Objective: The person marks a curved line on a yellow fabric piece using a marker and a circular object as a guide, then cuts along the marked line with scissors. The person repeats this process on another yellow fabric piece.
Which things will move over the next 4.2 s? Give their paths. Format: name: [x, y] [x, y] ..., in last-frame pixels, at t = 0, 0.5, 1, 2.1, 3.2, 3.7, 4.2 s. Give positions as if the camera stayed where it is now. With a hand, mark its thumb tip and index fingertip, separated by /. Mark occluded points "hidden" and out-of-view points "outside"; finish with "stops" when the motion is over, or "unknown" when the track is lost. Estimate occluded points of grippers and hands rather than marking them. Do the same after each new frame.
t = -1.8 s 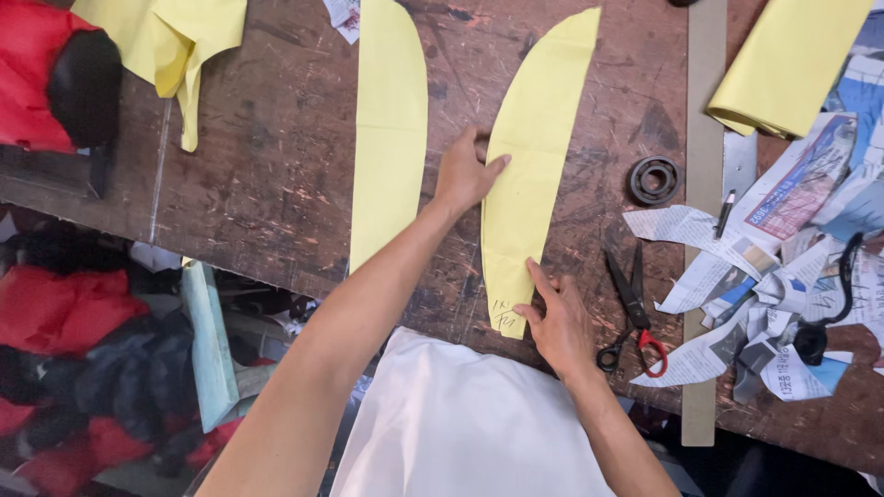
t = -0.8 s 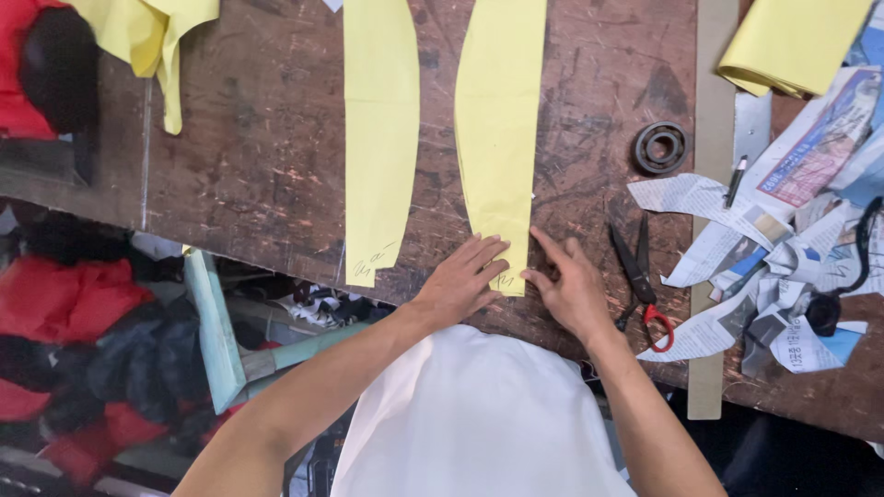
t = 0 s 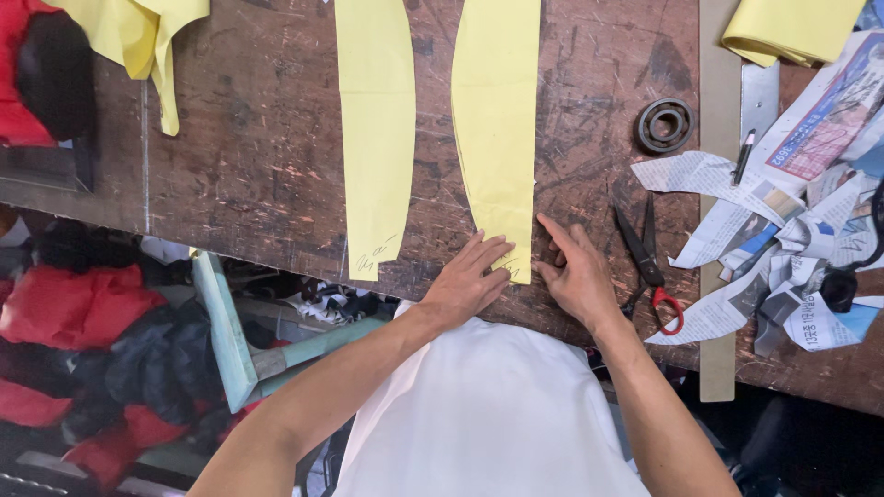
left hand: [504, 288]/[503, 279] [500, 293]/[503, 279] [501, 294]/[502, 281] [505, 288]/[502, 280] [511, 46]/[514, 4] outside outside

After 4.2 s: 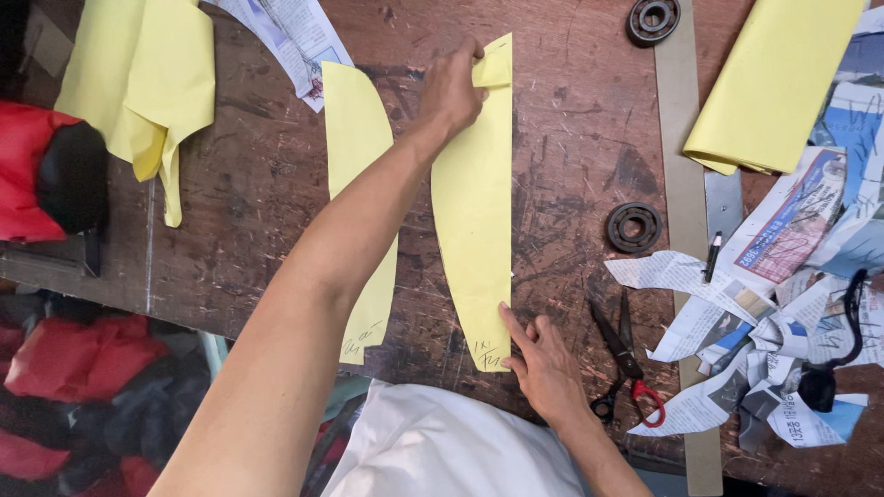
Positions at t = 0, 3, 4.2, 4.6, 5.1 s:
right hand: [503, 366]/[503, 307] [502, 359]/[496, 287] [493, 364]/[487, 291] stops

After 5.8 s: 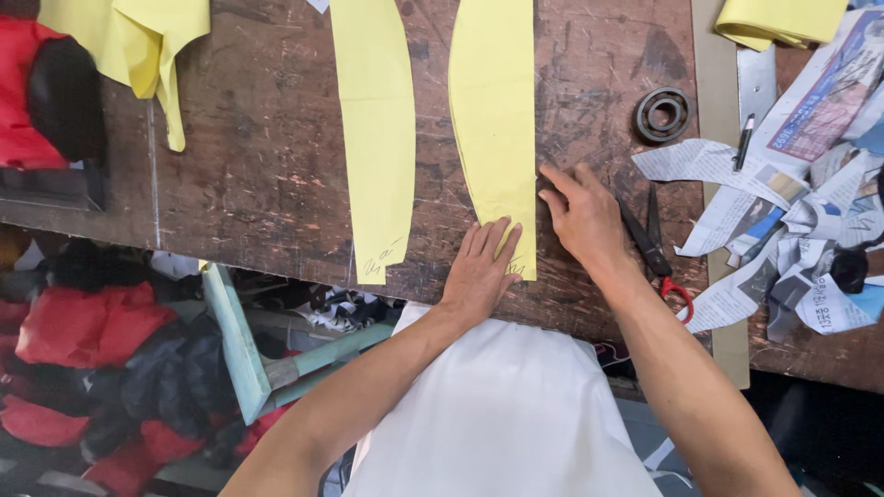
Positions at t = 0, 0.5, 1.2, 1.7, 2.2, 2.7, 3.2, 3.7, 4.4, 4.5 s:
dark metal ball bearing ring: [663, 116] [663, 116] [676, 118] [578, 203] [520, 257] stops
black marking pencil: [743, 142] [743, 142] [743, 142] [743, 142] [743, 142] [743, 142] [773, 143] [709, 108] outside outside
left hand: [519, 280]/[518, 227] [522, 282]/[521, 228] [525, 284]/[521, 223] [525, 286]/[513, 218] [521, 291]/[507, 215] [534, 285]/[506, 217] [554, 116]/[540, 73] outside outside outside
right hand: [545, 195]/[544, 168] [541, 187]/[548, 179] [650, 153]/[679, 109] [570, 232]/[590, 177] [527, 286]/[525, 250] [704, 195]/[716, 186] [756, 162]/[779, 151] [704, 126]/[716, 110] outside outside

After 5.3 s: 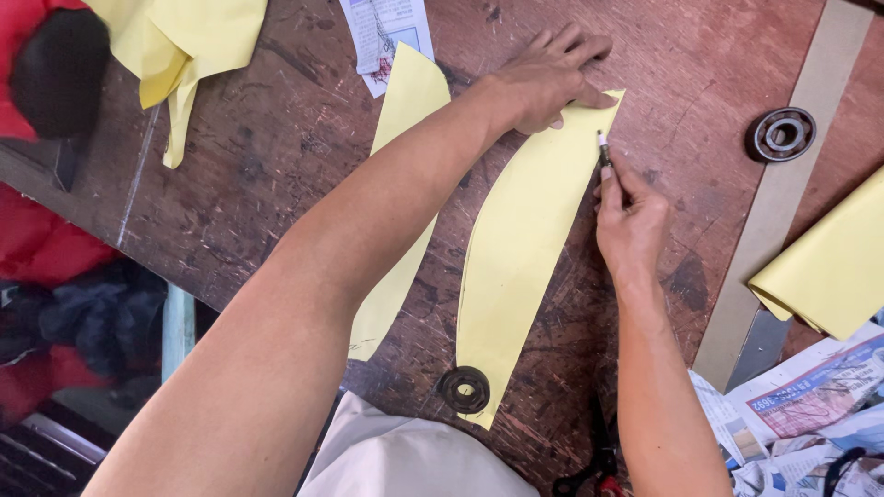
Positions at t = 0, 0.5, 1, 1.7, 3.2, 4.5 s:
black marking pencil: [605, 155] [610, 155] [595, 164] [589, 169] [551, 245] [505, 371]
right hand: [606, 176]/[613, 151] [610, 177]/[614, 153] [605, 188]/[607, 162] [596, 190]/[595, 167] [553, 257]/[543, 237] [519, 376]/[499, 364]

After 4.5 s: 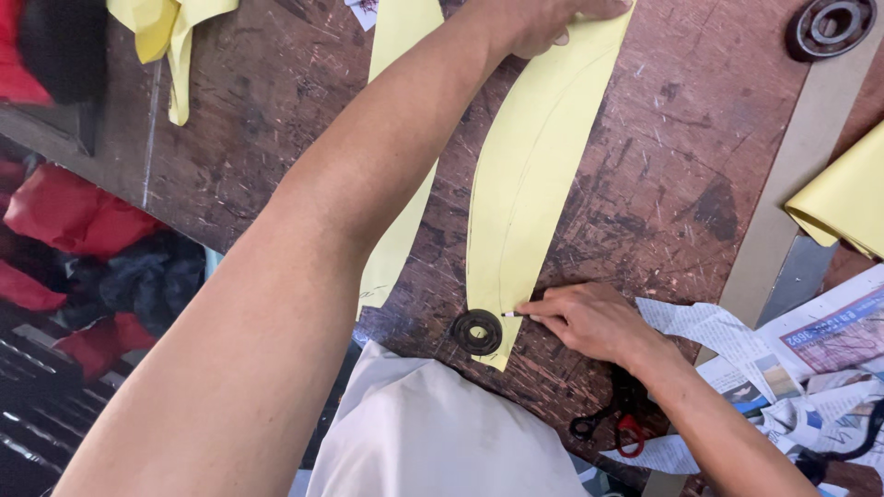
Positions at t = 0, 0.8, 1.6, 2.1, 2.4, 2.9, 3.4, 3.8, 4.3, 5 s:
black marking pencil: [522, 313] [552, 291] [531, 296] [543, 319] [539, 317] [538, 312] [542, 317] [538, 311] [526, 291] [525, 302]
left hand: [574, 38]/[626, 9] [534, 155]/[553, 112] [510, 350]/[496, 307] [508, 347]/[504, 294] [510, 347]/[503, 293] [510, 348]/[503, 295] [511, 348]/[503, 294] [510, 349]/[502, 295] [510, 351]/[500, 295] [493, 267]/[510, 196]
right hand: [539, 321]/[518, 311] [563, 305]/[554, 278] [547, 311]/[536, 290] [568, 329]/[547, 315] [562, 325]/[540, 311] [561, 322]/[539, 309] [564, 321]/[541, 309] [558, 315]/[537, 304] [551, 297]/[531, 284] [544, 302]/[524, 293]

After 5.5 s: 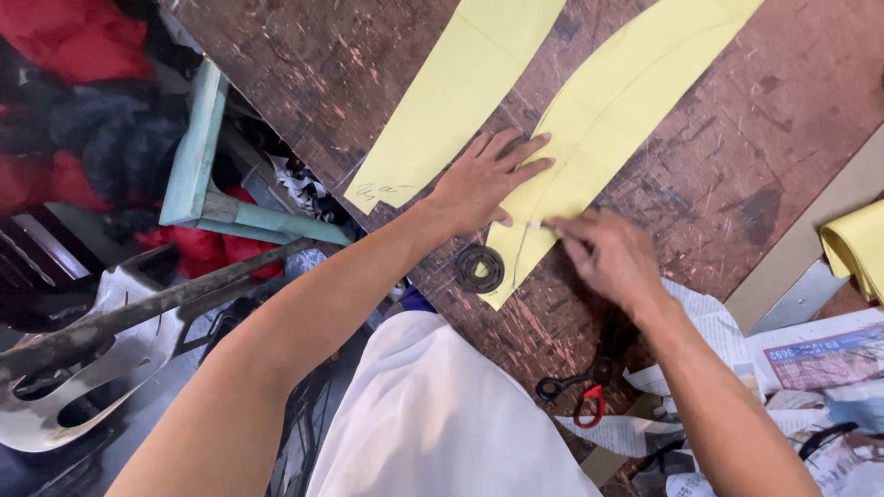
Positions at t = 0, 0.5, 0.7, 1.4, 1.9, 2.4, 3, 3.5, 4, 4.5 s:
black marking pencil: [550, 226] [563, 186] [556, 209] [584, 156] [579, 169] [583, 170] [586, 171] [603, 138] [630, 111] [644, 108]
left hand: [505, 230]/[550, 160] [504, 227]/[547, 152] [505, 226]/[550, 151] [505, 225]/[550, 149] [507, 227]/[550, 152] [522, 182]/[618, 100] [524, 184]/[611, 83] [520, 185]/[608, 85] [521, 183]/[609, 86] [548, 161]/[613, 82]
right hand: [565, 239]/[550, 224] [580, 204]/[566, 188] [573, 215]/[560, 200] [599, 167]/[587, 155] [599, 178]/[585, 161] [595, 184]/[583, 166] [602, 183]/[593, 167] [613, 152]/[600, 141] [639, 128]/[627, 114] [649, 128]/[650, 101]

